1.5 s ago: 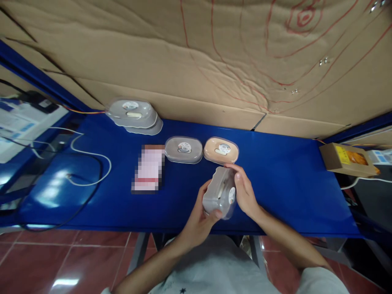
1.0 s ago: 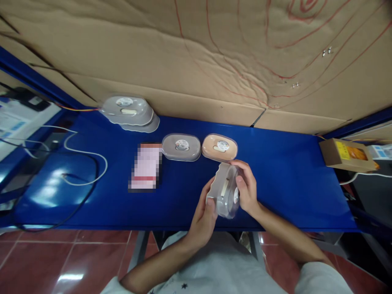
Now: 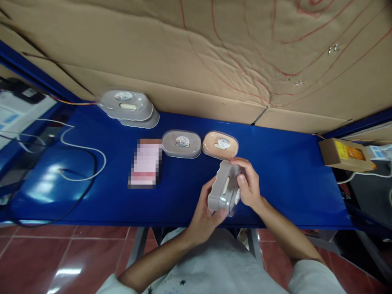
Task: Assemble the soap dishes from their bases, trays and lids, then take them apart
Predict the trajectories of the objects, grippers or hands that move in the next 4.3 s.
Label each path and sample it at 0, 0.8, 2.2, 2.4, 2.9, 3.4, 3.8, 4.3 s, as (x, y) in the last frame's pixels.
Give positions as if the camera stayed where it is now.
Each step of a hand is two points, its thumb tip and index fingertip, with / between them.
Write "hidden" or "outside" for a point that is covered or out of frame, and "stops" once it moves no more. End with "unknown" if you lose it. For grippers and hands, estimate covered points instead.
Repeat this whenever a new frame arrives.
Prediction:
clear lid with sticker: (232, 190) (233, 196) (224, 184) (226, 185) (255, 177) (259, 156) (264, 157) (266, 158)
light gray slotted tray: (223, 188) (227, 191) (218, 190) (220, 190) (249, 181) (256, 158) (263, 161) (265, 161)
clear lid with sticker: (181, 142) (181, 142) (181, 142) (181, 142) (181, 142) (185, 144) (192, 158) (197, 185)
gray slotted tray: (181, 145) (181, 145) (181, 145) (181, 145) (181, 145) (185, 148) (192, 161) (196, 189)
left hand: (224, 208)/(217, 179) (232, 216)/(224, 185) (210, 173)/(223, 177) (213, 177)/(225, 180) (196, 182)/(212, 183) (182, 160)/(186, 139) (191, 173)/(196, 152) (195, 202)/(187, 169)
right hand: (239, 176)/(231, 164) (245, 168)/(232, 167) (228, 199)/(216, 167) (229, 196)/(217, 166) (253, 199)/(247, 167) (255, 169)/(260, 149) (244, 182)/(247, 160) (202, 203)/(195, 179)

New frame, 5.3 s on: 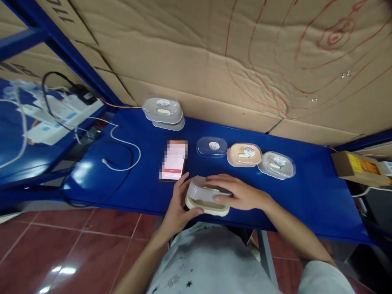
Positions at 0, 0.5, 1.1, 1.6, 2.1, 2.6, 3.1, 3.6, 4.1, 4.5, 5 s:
clear lid with sticker: (278, 163) (278, 163) (278, 163) (278, 163) (278, 163) (278, 163) (274, 163) (279, 172) (271, 151) stops
light gray slotted tray: (276, 166) (276, 166) (276, 166) (276, 166) (276, 166) (276, 166) (275, 166) (274, 185) (274, 185) (273, 187) (284, 178)
gray slotted tray: (207, 192) (210, 163) stops
cream soap dish base: (207, 206) (207, 202) (200, 190) stops
clear lid with sticker: (245, 153) (245, 153) (245, 166) (244, 145) stops
peach slotted tray: (244, 155) (244, 155) (243, 172) (245, 174) (247, 175) (247, 161) (242, 164) stops
cream soap dish base: hidden hidden hidden (249, 177) (249, 177) (247, 180) (242, 198) stops
left hand: (204, 207)/(188, 173) (200, 218)/(202, 193) (239, 207)/(248, 193) (243, 210)/(249, 198) (236, 198)/(242, 186) (244, 200)/(246, 189) (237, 215)/(242, 213) (261, 215)/(270, 206) (262, 218)/(268, 210) (266, 214)/(271, 204) (270, 218)/(275, 211)
right hand: (214, 202)/(203, 186) (213, 179)/(207, 164) (242, 175)/(239, 153) (239, 154)/(239, 137) (246, 183)/(239, 171) (245, 170)/(242, 159) (264, 171)/(264, 149) (278, 184)/(274, 162) (270, 164)/(272, 143) (271, 199)/(270, 175) (282, 189)/(280, 168)

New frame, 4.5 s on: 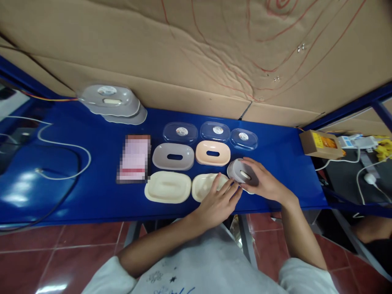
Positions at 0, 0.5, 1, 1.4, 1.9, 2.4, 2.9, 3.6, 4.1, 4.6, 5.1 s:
light gray slotted tray: (243, 173) (252, 163) (247, 157) stops
cream soap dish base: (244, 177) (245, 182) (252, 191) (249, 188) stops
clear lid with sticker: (180, 132) (180, 132) (180, 132) (180, 132) (180, 132) (180, 132) (180, 132) (180, 132) (180, 130) (168, 188) (170, 190)
gray slotted tray: (173, 157) (173, 157) (173, 157) (173, 157) (173, 157) (173, 157) (171, 156) (166, 189) (171, 201) (171, 190) (166, 192)
cream soap dish base: (168, 187) (168, 187) (168, 187) (168, 187) (169, 188) (174, 184) (172, 199) (175, 189) (176, 200) hidden hidden
cream soap dish base: (208, 187) (208, 187) (208, 187) (208, 187) (201, 190) (187, 188) stops
left hand: (237, 200)/(242, 189) (241, 203)/(247, 195) (251, 217)/(257, 210) (190, 212)/(199, 202) (171, 215)/(174, 200) (147, 218)/(140, 202) (145, 199)/(160, 189) (139, 188)/(163, 182) (142, 196)/(162, 189) (149, 184)/(170, 178) (143, 186)/(171, 175)
right hand: (242, 185)/(240, 161) (252, 174)/(248, 154) (246, 167)/(239, 152) (246, 192)/(248, 193) (204, 202)/(196, 192) (181, 203)/(173, 200) (178, 172)/(170, 160) (176, 212)/(159, 207) (179, 142)/(175, 122) (174, 209)/(169, 174) (173, 211)/(167, 180)

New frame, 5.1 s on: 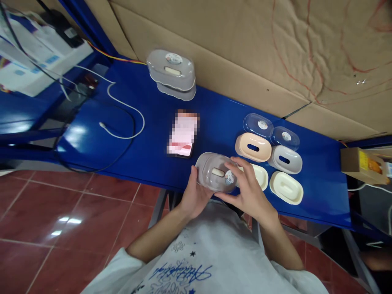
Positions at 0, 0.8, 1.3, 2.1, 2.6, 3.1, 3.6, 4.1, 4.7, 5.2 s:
clear lid with sticker: (219, 172) (224, 178) (226, 176) (219, 162) (220, 117) stops
gray slotted tray: (215, 173) (218, 176) (222, 175) (217, 165) (219, 119) stops
peach slotted tray: (254, 147) (254, 147) (254, 147) (254, 147) (254, 147) (254, 147) (255, 143) (239, 168) (242, 170) (250, 169)
cream soap dish base: (258, 177) (258, 177) (258, 177) (258, 177) (258, 177) (257, 174) (237, 172) (234, 167) (243, 171) (249, 170)
left hand: (194, 162)/(216, 158) (207, 172)/(218, 160) (204, 166)/(221, 163) (198, 155)/(215, 151) (218, 166)/(227, 161) (220, 173)/(224, 165) (219, 165)/(224, 160) (225, 164)/(230, 158) (235, 178)/(222, 158) (231, 184)/(230, 171)
right hand: (218, 192)/(224, 162) (223, 196)/(229, 165) (221, 195)/(230, 164) (217, 181)/(221, 151) (217, 138)/(223, 105) (241, 188)/(237, 180) (256, 155)/(251, 147) (247, 187)/(239, 181) (240, 185)/(241, 163) (253, 130)/(263, 106)

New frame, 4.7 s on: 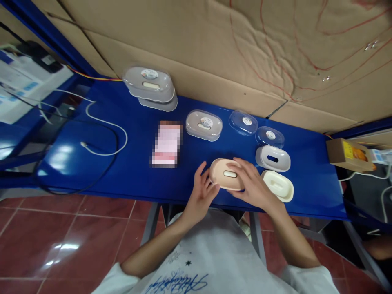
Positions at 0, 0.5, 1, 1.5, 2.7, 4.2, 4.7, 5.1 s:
light gray slotted tray: (273, 158) (273, 158) (273, 158) (273, 158) (273, 158) (273, 158) (275, 157) (248, 175)
cream soap dish base: (278, 186) (278, 186) (278, 186) (278, 186) (278, 186) (271, 187) (239, 178) (236, 176)
clear lid with sticker: (243, 123) (243, 121) (241, 150) (235, 171) (237, 173) (240, 127) stops
peach slotted tray: (228, 174) (234, 172) (234, 172) (232, 173) (230, 172) (240, 129) stops
left hand: (219, 182)/(207, 163) (216, 189)/(215, 176) (222, 192)/(215, 171) (232, 185)/(225, 157) (228, 188)/(231, 161) (244, 184)/(244, 175) (223, 171)/(234, 170) (227, 168)/(237, 167)
right hand: (229, 189)/(227, 167) (238, 133)/(244, 109) (238, 166)/(237, 138) (232, 187)/(231, 161) (229, 193)/(244, 156) (263, 202)/(260, 193) (268, 167)/(267, 156) (240, 193)/(239, 178)

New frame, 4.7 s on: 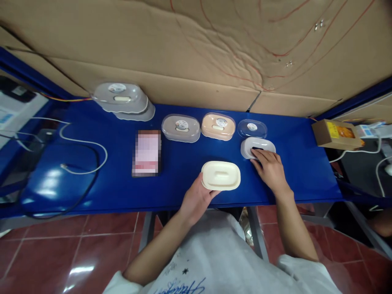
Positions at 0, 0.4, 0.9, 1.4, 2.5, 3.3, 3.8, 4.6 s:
clear lid with sticker: (252, 128) (252, 128) (250, 129) (231, 154) (221, 154) (215, 178) (212, 177) (221, 184)
light gray slotted tray: (257, 149) (227, 169) (211, 170) (216, 176) (194, 180) (198, 179) (194, 177) (202, 175)
cream soap dish base: (220, 176) (217, 174) (212, 171) (218, 178) (197, 180) hidden hidden hidden
left hand: (204, 171)/(216, 169) (207, 168)/(220, 165) (199, 171)/(201, 160) (202, 171)/(208, 164) (188, 179)/(191, 169) (210, 187)/(204, 167) (213, 189)/(203, 167) (221, 201)/(208, 173)
right hand: (252, 159)/(251, 149) (223, 190)/(217, 176) (249, 144)/(252, 127) (242, 171)/(240, 155) (238, 158)/(230, 155) (229, 166)/(224, 159) (226, 172)/(221, 161) (241, 164)/(227, 161)

